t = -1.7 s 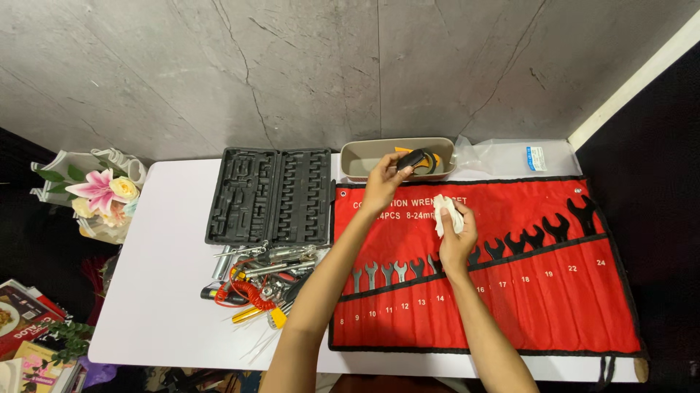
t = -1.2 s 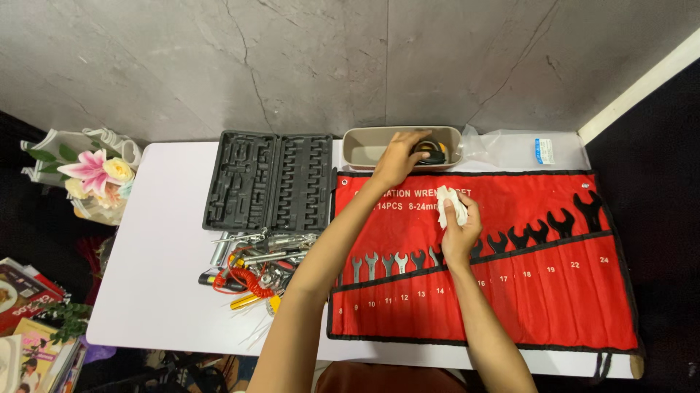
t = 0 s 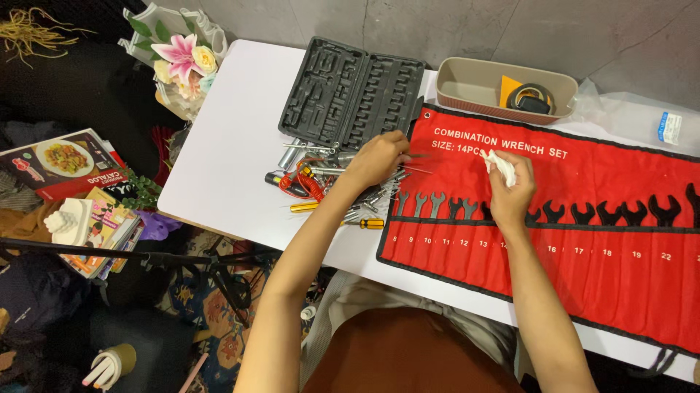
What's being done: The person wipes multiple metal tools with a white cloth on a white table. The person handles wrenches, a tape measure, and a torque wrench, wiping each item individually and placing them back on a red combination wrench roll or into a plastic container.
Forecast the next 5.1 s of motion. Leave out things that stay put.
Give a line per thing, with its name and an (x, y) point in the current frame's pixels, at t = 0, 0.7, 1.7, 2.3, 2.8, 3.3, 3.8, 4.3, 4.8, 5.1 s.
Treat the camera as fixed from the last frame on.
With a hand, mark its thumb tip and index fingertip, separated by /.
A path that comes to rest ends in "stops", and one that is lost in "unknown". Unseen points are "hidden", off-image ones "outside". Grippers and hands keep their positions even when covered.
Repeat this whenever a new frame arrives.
white cloth: (500, 167) (521, 172) (529, 180) (472, 157) (497, 133) (507, 133) (470, 145) (484, 150) (471, 148) (508, 140)
circuit tester with red coiled cord: (348, 163) (479, 124) (510, 153) (485, 150) (501, 128) (490, 132) (486, 130) (486, 142) stops
left hand: (412, 158)/(408, 151) (540, 98)/(538, 98) (494, 165)/(491, 156) (458, 154)/(460, 142) (468, 131)/(472, 121) (457, 133)/(458, 127) (449, 128)/(448, 157) (452, 137)/(445, 167) (452, 140)/(443, 167) (454, 144)/(449, 163)
right hand: (494, 165)/(497, 155) (512, 167)/(519, 153) (547, 160)/(536, 149) (475, 171)/(475, 151) (492, 148)/(495, 123) (500, 148)/(503, 126) (474, 156)/(473, 135) (481, 159)/(481, 139) (478, 161)/(477, 141) (500, 156)/(504, 132)

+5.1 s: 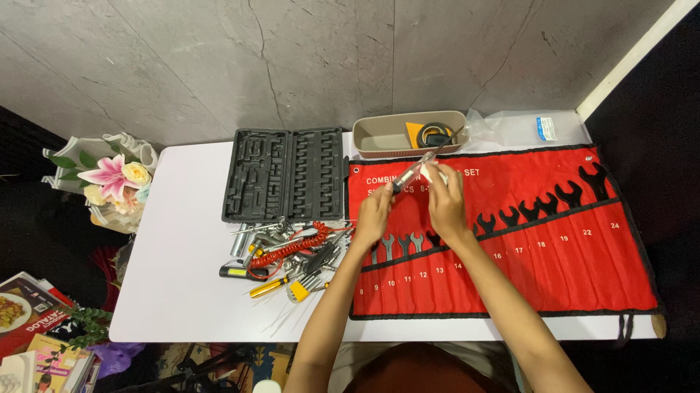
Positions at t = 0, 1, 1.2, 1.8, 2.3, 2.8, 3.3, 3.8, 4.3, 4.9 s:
white cloth: (430, 171) (421, 172) (413, 176) (436, 214) stops
circuit tester with red coiled cord: (413, 172) (411, 179) (414, 177) (404, 171) (411, 168) (466, 113) (415, 146) (408, 151) (420, 145) (408, 158)
left hand: (389, 185)/(391, 202) (390, 194)/(391, 182) (388, 194)/(388, 182) (380, 185)/(376, 173) (371, 179)/(362, 153) (372, 178)/(364, 169) (393, 178)/(393, 161) (389, 174)/(382, 159) (387, 176)/(384, 162) (396, 173)/(382, 157)
right hand: (429, 185)/(425, 165) (425, 187)/(419, 168) (418, 193)/(410, 174) (439, 194)/(448, 169) (451, 186)/(445, 175) (481, 151)/(484, 143) (438, 179)/(428, 188) (431, 188)/(423, 189) (442, 182)/(429, 192) (426, 193)/(418, 201)

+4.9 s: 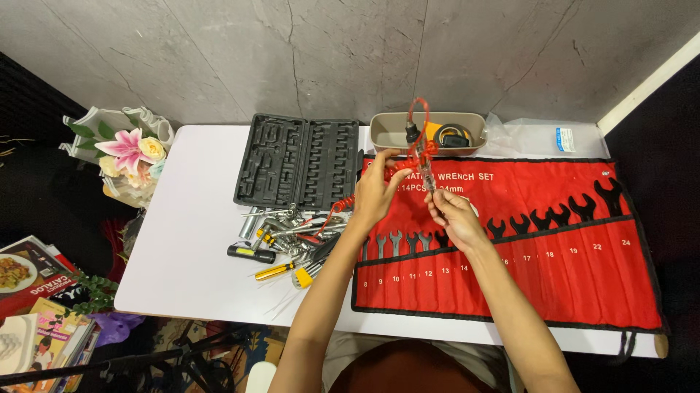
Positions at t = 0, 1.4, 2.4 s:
circuit tester with red coiled cord: (421, 156) (441, 140) (419, 160)
left hand: (409, 170)/(396, 153) (403, 190)/(399, 174) (417, 174)/(409, 156)
right hand: (436, 193)/(427, 201) (449, 192)/(442, 190) (442, 206)/(436, 199)

